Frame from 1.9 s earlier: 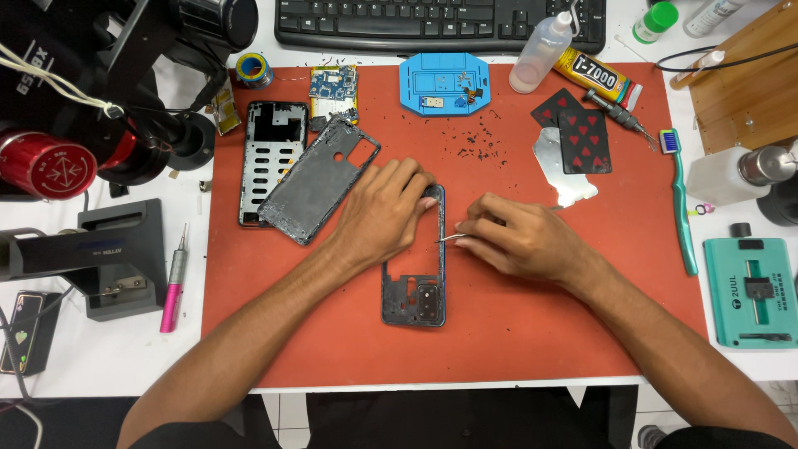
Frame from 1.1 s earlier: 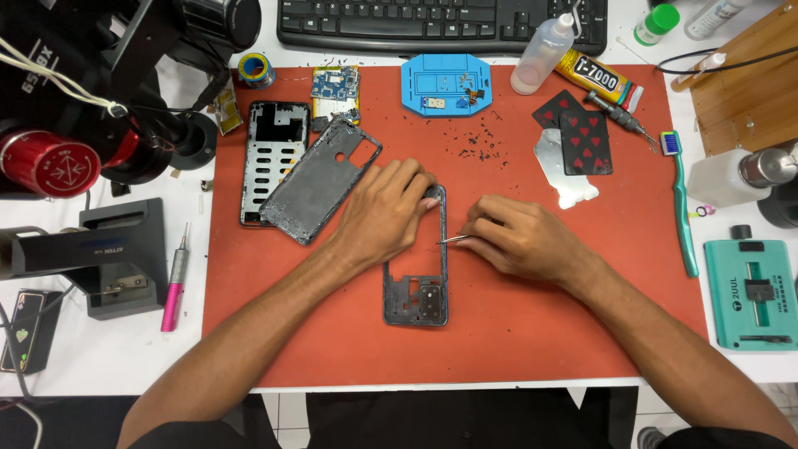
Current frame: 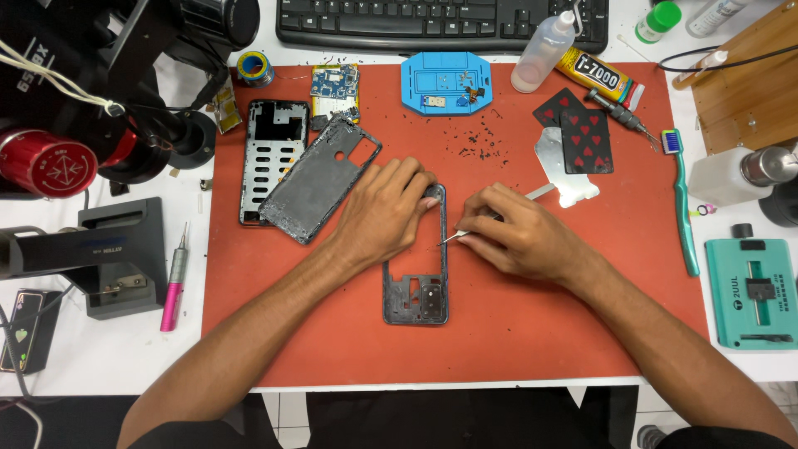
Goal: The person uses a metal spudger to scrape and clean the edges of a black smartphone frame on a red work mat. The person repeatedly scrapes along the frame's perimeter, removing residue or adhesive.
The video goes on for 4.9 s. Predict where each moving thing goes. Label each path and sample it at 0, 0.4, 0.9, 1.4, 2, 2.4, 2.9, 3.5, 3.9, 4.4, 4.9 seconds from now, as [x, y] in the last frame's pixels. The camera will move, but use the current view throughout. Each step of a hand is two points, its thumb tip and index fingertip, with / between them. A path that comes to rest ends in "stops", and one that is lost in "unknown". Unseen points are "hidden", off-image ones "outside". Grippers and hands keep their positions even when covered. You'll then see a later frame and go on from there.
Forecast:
right hand: [462, 234]/[462, 228] [464, 237]/[475, 236] [461, 240]/[467, 234] [457, 242]/[461, 230] [464, 237]/[469, 235] [461, 242]/[471, 236] [459, 241]/[469, 236] [461, 237]/[472, 234] [460, 239]/[461, 233] [463, 240]/[477, 239] [462, 243]/[477, 237]

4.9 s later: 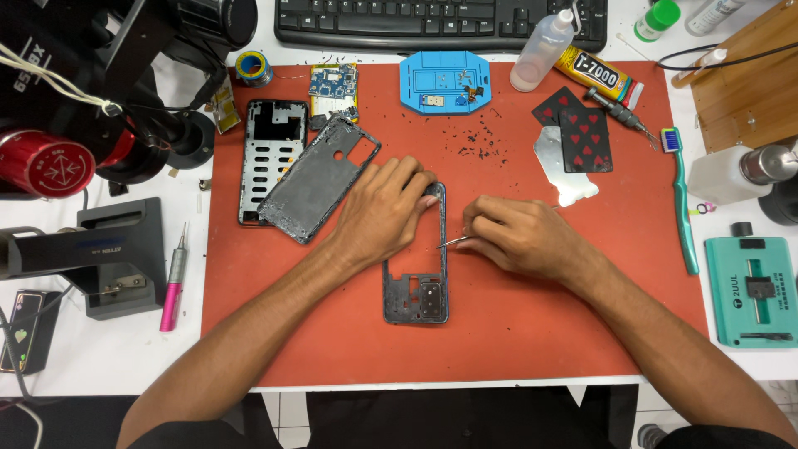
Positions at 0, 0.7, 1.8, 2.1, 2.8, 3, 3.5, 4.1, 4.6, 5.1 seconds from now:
black smartphone frame: [415, 276] [426, 265] [433, 260] stops
thin metal spudger: [469, 237] [477, 220] [477, 222] [478, 215] [481, 223] [478, 226] stops
left hand: [433, 197]/[433, 182] [433, 192]/[430, 172] [442, 206]/[452, 186] stops
right hand: [461, 242]/[476, 236] [463, 226]/[470, 215] [474, 221]/[479, 219] [470, 219]/[473, 215] [471, 224]/[477, 221] [475, 225]/[485, 223] [471, 226]/[482, 222] [472, 226]/[485, 221] [476, 224]/[484, 222] [474, 228]/[490, 229]

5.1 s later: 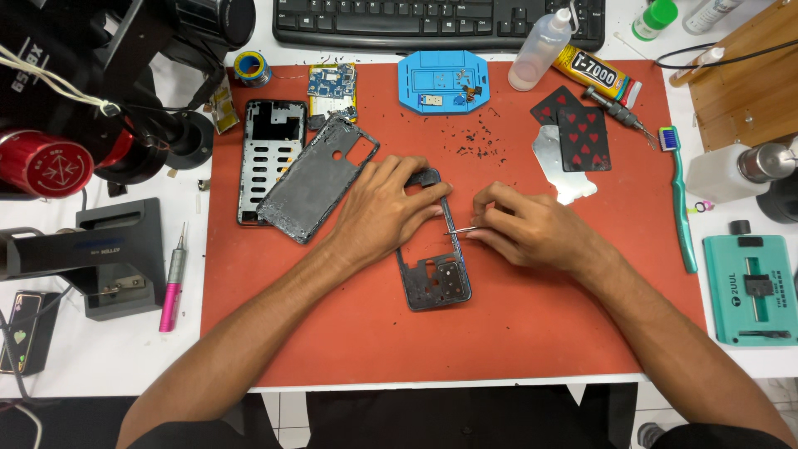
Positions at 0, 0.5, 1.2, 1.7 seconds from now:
right hand: [472, 228]/[489, 229] [472, 227]/[481, 225] [469, 229]/[468, 225] [469, 227]/[480, 227]

